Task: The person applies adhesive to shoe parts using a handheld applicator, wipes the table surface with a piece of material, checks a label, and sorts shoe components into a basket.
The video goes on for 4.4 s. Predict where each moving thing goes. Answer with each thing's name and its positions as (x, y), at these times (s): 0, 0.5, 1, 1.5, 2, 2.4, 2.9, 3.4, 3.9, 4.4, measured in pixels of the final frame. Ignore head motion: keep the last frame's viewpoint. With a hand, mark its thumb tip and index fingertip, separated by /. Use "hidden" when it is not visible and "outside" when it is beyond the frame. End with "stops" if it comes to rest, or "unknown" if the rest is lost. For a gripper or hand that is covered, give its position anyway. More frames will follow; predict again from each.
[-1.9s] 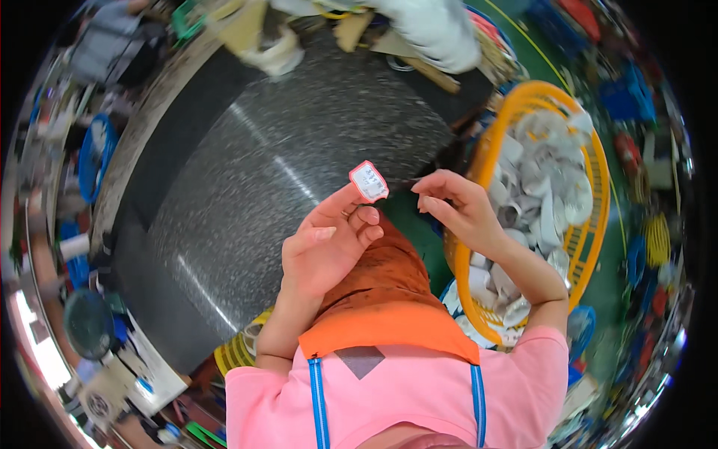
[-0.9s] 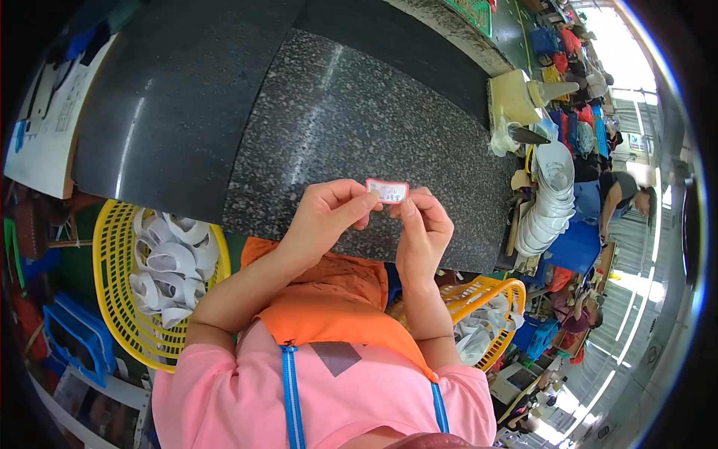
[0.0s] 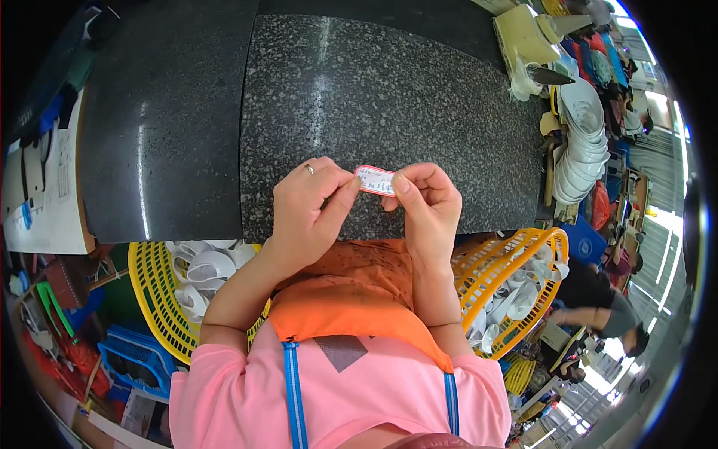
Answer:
small red-bordered label: (376, 181) (413, 180) (443, 184) (458, 176) (432, 180) (431, 171) (426, 178) (433, 179) hidden hidden
left hand: (355, 183)/(350, 185) (394, 187)/(391, 189) (423, 189)/(419, 193) (439, 201)/(447, 183) (420, 180)/(423, 171) (423, 178)/(428, 170) (425, 184)/(427, 180) (423, 185)/(430, 189) (441, 189)/(449, 183) (438, 199)/(449, 192)
right hand: (398, 178)/(397, 179) (431, 179)/(432, 169) (459, 184)/(472, 178) (467, 182)/(478, 182) (443, 185)/(451, 186) (438, 177)/(448, 178) (434, 181)/(444, 180) (441, 186)/(431, 172) (492, 211)/(506, 200) (514, 258)/(515, 264)

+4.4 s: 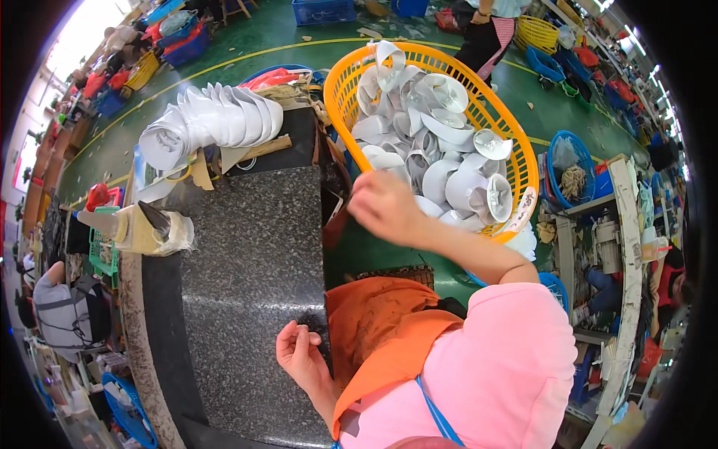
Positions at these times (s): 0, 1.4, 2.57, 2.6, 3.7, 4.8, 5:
bunch of white shoe uppers: hidden (441, 100) (435, 110) (434, 109) (424, 113) (327, 62) (170, 267)
left hand: (300, 330)/(292, 322) (286, 311)/(282, 303) (289, 311)/(284, 302) (289, 311)/(284, 302) (295, 312)/(290, 303) (385, 231)/(329, 181) (239, 350)/(216, 336)
right hand: (356, 204)/(365, 199) (441, 108)/(439, 106) (449, 152)/(421, 137) (447, 152)/(419, 136) (430, 135)/(424, 134) (379, 72)/(345, 45) (191, 255)/(159, 260)

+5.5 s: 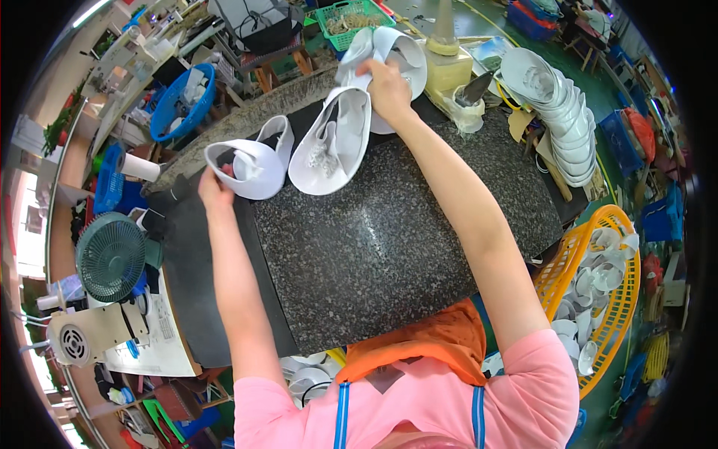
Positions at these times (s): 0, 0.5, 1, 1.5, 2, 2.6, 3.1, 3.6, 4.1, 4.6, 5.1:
bunch of white shoe uppers: (348, 118) (371, 98) (385, 91) (364, 98) stops
white shoe upper with bow: hidden hidden hidden hidden (594, 283) (329, 152) (260, 170) (259, 179) stops
bunch of white shoe uppers: hidden hidden hidden hidden hidden hidden (568, 321) (571, 321) (574, 324) (589, 349) (596, 339)
left hand: (209, 164)/(212, 163) (278, 159)/(290, 122) (184, 129)/(170, 95) (303, 160)/(291, 138) (506, 287)/(520, 255) (259, 154)/(269, 141) (252, 198)/(239, 199) (252, 216)/(229, 216) (251, 215)/(233, 212) (247, 207)/(233, 203) (238, 202)/(237, 197)
right hand: (370, 85)/(359, 79) (365, 97)/(358, 89) (365, 105)/(365, 86) (593, 226)/(598, 222) (571, 302)/(583, 286) (528, 362)/(559, 327) (548, 339)/(578, 314) (549, 347)/(566, 324) (567, 334)/(571, 325) (575, 348)/(583, 334) (587, 350)/(598, 334)

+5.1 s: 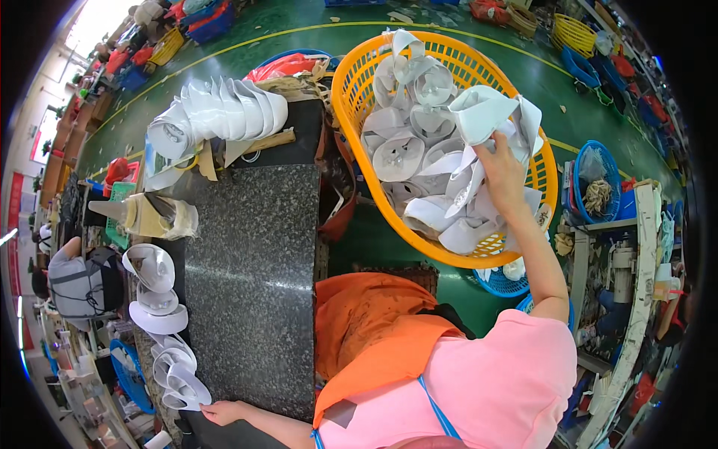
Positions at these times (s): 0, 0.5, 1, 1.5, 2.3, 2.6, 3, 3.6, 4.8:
white shoe upper with bow: (186, 388) (186, 388) (186, 388) (186, 388) (200, 448) outside hidden hidden hidden
bunch of white shoe uppers: (485, 140) (461, 117) (450, 99) (254, 122) (175, 386) (212, 423) (201, 422) stops
bunch of white shoe uppers: hidden hidden hidden hidden hidden hidden (405, 211) (473, 148) (189, 385)
left hand: (200, 407)/(199, 404) (209, 404)/(201, 405) (201, 405)/(199, 404) (281, 260)/(202, 245) outside outside (225, 430)/(211, 435) outside (198, 354)/(195, 327)
right hand: (489, 162)/(475, 140) (493, 109)/(463, 80) (480, 48)/(445, 15) (254, 61)/(157, 82) (159, 392)/(152, 399) (198, 427)/(190, 435) (245, 326)/(236, 329) (476, 202)/(470, 169) (278, 382)/(268, 380)

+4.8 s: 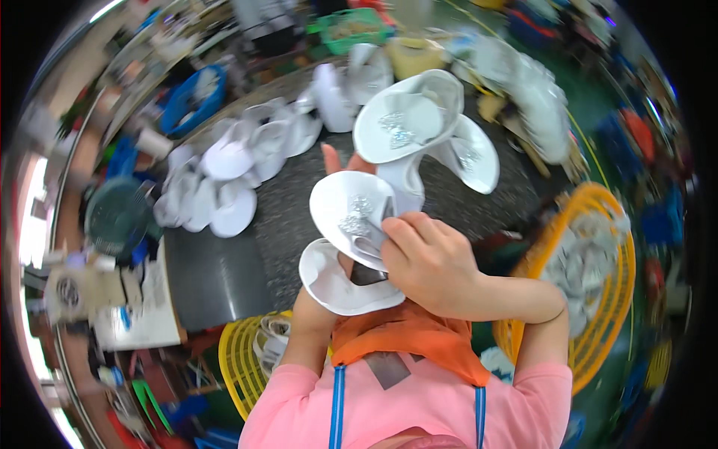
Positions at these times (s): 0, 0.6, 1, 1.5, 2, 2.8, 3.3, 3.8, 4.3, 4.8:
bunch of white shoe uppers: (402, 168) (195, 186) (200, 198) (190, 214) (201, 239) (182, 212) (182, 223) stops
white shoe upper with bow: hidden hidden hidden (252, 213) (293, 227) (293, 227) (223, 215) (228, 227) stops
ring-shaped white shoe upper: (342, 281) (248, 230) (261, 170) (261, 170) (261, 170) (261, 170) (318, 170) (337, 178) (343, 203) (337, 201)
left hand: (347, 158)/(370, 146) (172, 188)/(179, 184) (185, 195)/(183, 196) (162, 206)/(163, 210) (192, 246)/(188, 241) (194, 227)/(182, 221) (221, 227)/(207, 217) (332, 214)/(335, 206) (339, 245)/(337, 231) (335, 247)/(338, 231)
right hand: (399, 261)/(402, 251) (302, 184)/(295, 171) (260, 145)/(234, 113) (290, 189)/(264, 175) (228, 197)/(202, 179) (282, 110)/(287, 96) (380, 187)/(365, 185) (388, 183)/(374, 175) (371, 234)/(357, 223) (353, 190)/(347, 181)

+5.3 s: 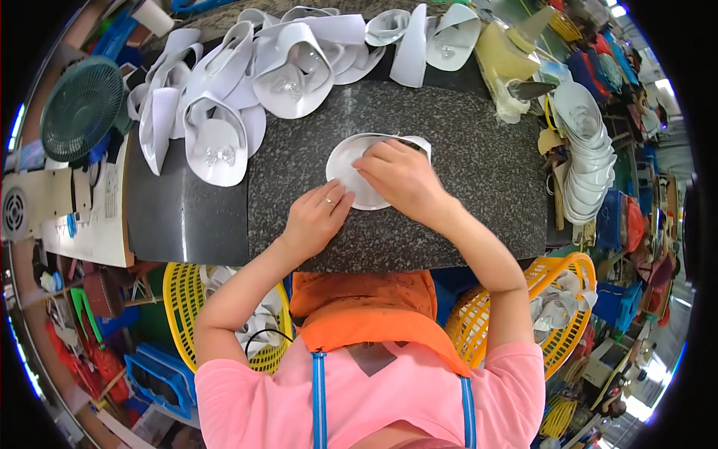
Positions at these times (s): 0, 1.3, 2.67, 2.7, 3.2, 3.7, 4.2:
ring-shaped white shoe upper: (370, 171) (375, 176) (394, 169) (392, 167) (384, 171) (385, 171) (363, 142)
dark glue applicator brush: (530, 90) (530, 90) (547, 96) (542, 118) (386, 171) (421, 192) (468, 153)
left hand: (341, 209)/(349, 195) (341, 211)/(347, 197) (358, 215)/(368, 203) (360, 215)/(369, 201) (363, 222)/(370, 206) (361, 220)/(366, 208) (320, 169)/(320, 162)
right hand: (378, 175)/(372, 168) (376, 227)/(391, 223) (544, 110)/(550, 100) (544, 113)/(546, 105) (403, 180)/(389, 165) (431, 198)/(416, 192) (469, 162)/(468, 144)

